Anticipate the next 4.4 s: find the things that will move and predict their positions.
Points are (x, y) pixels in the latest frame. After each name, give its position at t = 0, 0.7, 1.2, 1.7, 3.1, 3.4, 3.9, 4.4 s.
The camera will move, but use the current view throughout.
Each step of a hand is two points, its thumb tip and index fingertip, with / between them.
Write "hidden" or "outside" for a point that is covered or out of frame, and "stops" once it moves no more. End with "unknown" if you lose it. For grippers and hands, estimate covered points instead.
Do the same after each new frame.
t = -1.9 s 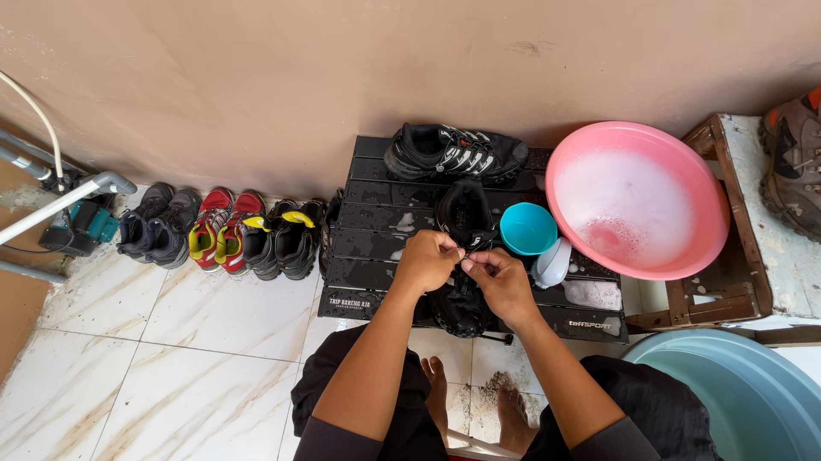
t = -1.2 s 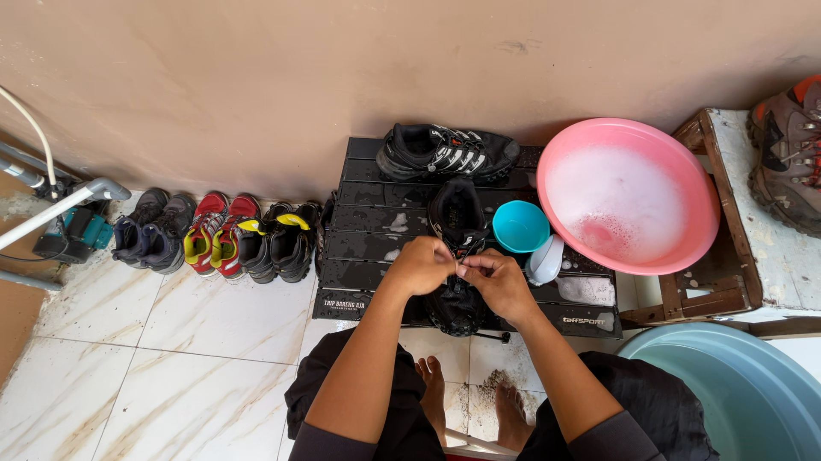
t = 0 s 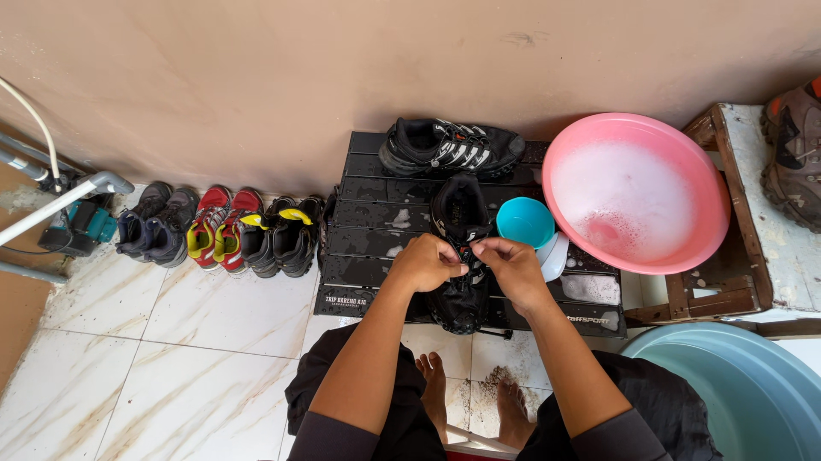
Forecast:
left hand: (464, 272)/(460, 268) (453, 259)/(437, 252) (450, 254)/(433, 228) (450, 271)/(434, 233) (451, 256)/(430, 222) (445, 257)/(432, 221) (447, 270)/(431, 222) (447, 267)/(434, 219)
right hand: (472, 247)/(470, 248) (474, 261)/(495, 245) (482, 260)/(489, 228) (475, 273)/(494, 231) (471, 259)/(491, 220) (481, 255)/(487, 218) (474, 273)/(494, 230) (478, 273)/(492, 233)

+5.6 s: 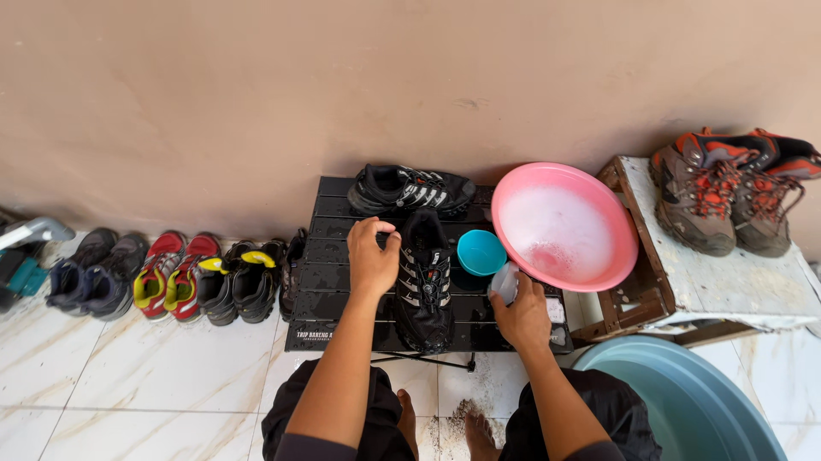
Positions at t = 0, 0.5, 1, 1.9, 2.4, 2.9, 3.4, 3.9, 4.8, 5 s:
small teal plastic bowl: (481, 252) (481, 252) (472, 253) (467, 290) (483, 271) (528, 280) (521, 306) (522, 332) (536, 296) (494, 278)
left hand: (396, 236)/(394, 232) (422, 257)/(417, 237) (425, 257)/(420, 240) (472, 335)/(463, 275) (488, 310)/(460, 234) (512, 331)/(489, 242) (493, 299)/(502, 281) (492, 316)/(501, 294) (395, 262)/(401, 244) (401, 266)/(414, 237)
right hand: (493, 296)/(517, 275) (499, 291)/(522, 278) (473, 269)/(472, 280) (490, 303)/(485, 280) (473, 321)/(495, 244) (521, 328)/(525, 239) (524, 340)/(520, 281) (528, 361)/(522, 311) (530, 335)/(540, 262) (483, 312)/(504, 252)

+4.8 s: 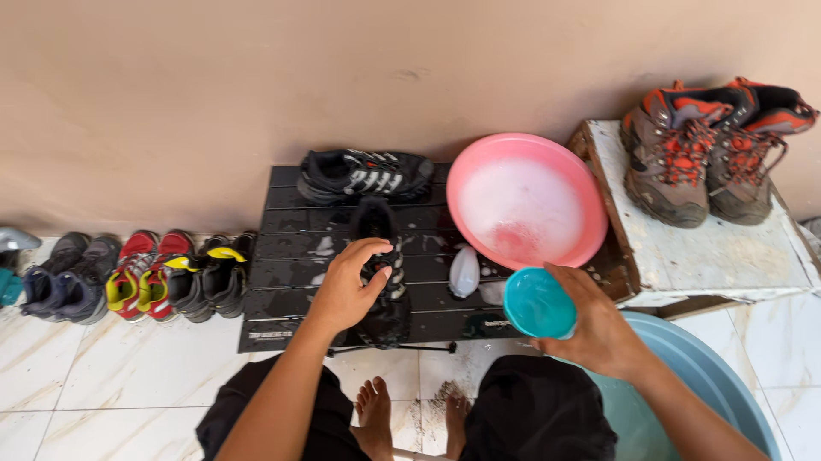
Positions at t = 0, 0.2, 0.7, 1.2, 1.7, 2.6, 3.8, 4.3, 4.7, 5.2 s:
black sneaker with white stripes: (384, 271) (384, 271) (408, 287) (420, 286) (423, 282) (420, 286) (406, 301) (421, 310) stops
small teal plastic bowl: (540, 303) (494, 283) (460, 265) (477, 261) stops
white scrub brush: (464, 271) (473, 275) (493, 282) (511, 288) (514, 296) (450, 303) (469, 317) (492, 311) (490, 321) (495, 312)
left hand: (386, 268)/(393, 248) (395, 270)/(409, 238) (406, 273)/(412, 263) (399, 268)/(406, 245) (408, 280)/(411, 250) (419, 274)/(414, 261) (393, 306)/(379, 292) (423, 295)/(406, 299) (443, 287)/(414, 262) (485, 290)/(483, 230)
right hand: (534, 345)/(545, 264) (484, 319)/(507, 252) (450, 291)/(475, 245) (485, 310)/(504, 279) (518, 298)/(517, 270) (453, 314)/(457, 293) (450, 322)/(469, 296) (469, 314)/(494, 288) (468, 330)/(487, 305) (475, 318)/(491, 299)

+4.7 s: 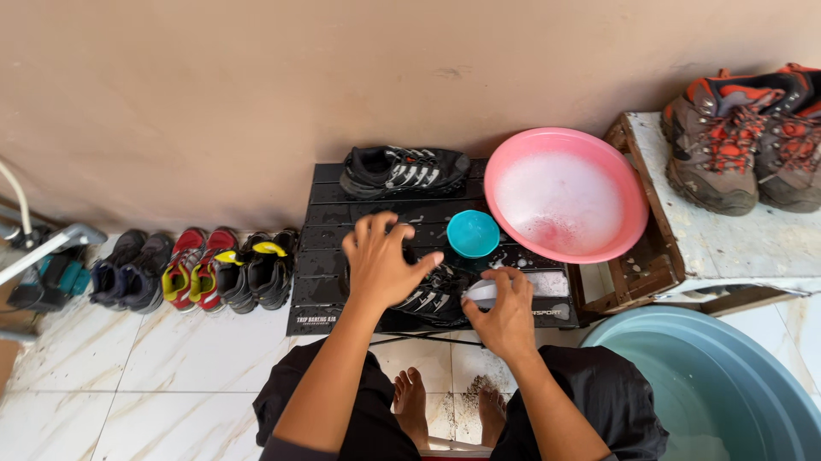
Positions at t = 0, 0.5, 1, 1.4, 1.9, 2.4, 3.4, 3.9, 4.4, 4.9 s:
black sneaker with white stripes: (413, 289) (413, 289) (413, 289) (413, 289) (410, 286) (416, 269) stops
small teal plastic bowl: (473, 233) (478, 236) (436, 215) (430, 214) stops
white scrub brush: (485, 293) (488, 286) (478, 288) (483, 281) (478, 277) (485, 259) (453, 280) (469, 265) (482, 267) (476, 270)
left hand: (437, 260)/(410, 239) (482, 267)/(480, 210) (439, 244)/(436, 188) (435, 272)/(431, 229) (387, 297)/(394, 250) (419, 273)/(395, 271) (412, 262)/(406, 269) stops
right hand: (466, 305)/(484, 280) (472, 292)/(487, 274) (460, 295)/(477, 272) (454, 288)/(476, 251) (450, 294)/(479, 252) (457, 266)/(495, 233) (432, 297)/(447, 261) (450, 276)/(472, 240) (459, 279)/(491, 244) (454, 281)/(487, 247)

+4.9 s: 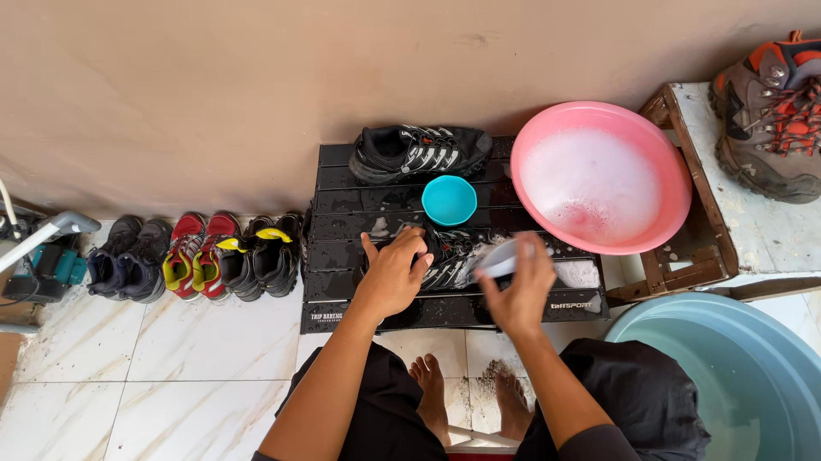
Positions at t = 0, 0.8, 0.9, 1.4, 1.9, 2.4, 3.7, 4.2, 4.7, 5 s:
white scrub brush: (502, 260) (497, 256) (460, 291) (457, 291) (458, 286) (489, 261) (480, 266) (503, 251) (487, 258) (495, 250)
right hand: (477, 271)/(515, 236) (477, 267)/(514, 228) (442, 317)/(449, 268) (434, 313)/(452, 265) (436, 309)/(459, 260) (470, 272)/(503, 232) (465, 279)/(483, 241) (483, 263)/(512, 215) (471, 272)/(491, 231) (474, 260)/(504, 218)

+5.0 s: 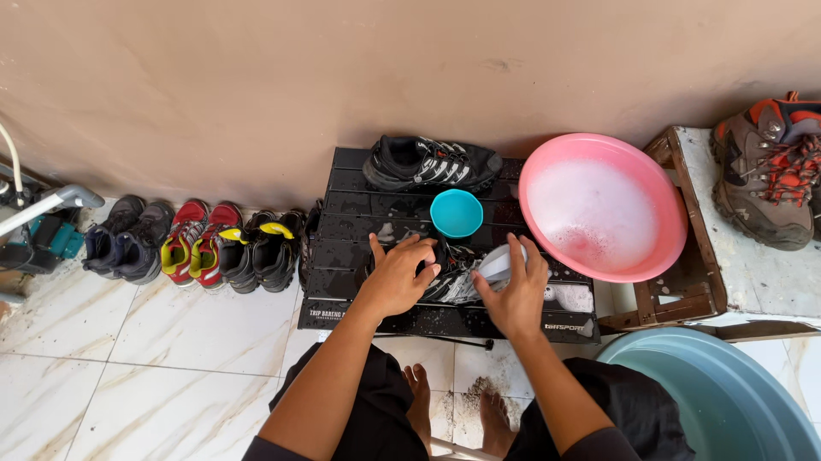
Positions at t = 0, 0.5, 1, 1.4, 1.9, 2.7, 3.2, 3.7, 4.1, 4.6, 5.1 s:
white scrub brush: (498, 266) (479, 277) (475, 282) (448, 308) (440, 306) (444, 300) (433, 307) (433, 310) (453, 292) (459, 286) (468, 285)
right hand: (476, 274)/(509, 236) (461, 290)/(488, 249) (459, 296)/(488, 257) (424, 325)/(438, 285) (416, 321)/(437, 286) (421, 312)/(451, 287) (411, 323)/(433, 294) (413, 329)/(429, 294) (429, 305)/(456, 275) (434, 298)/(478, 271) (444, 297)/(487, 267)

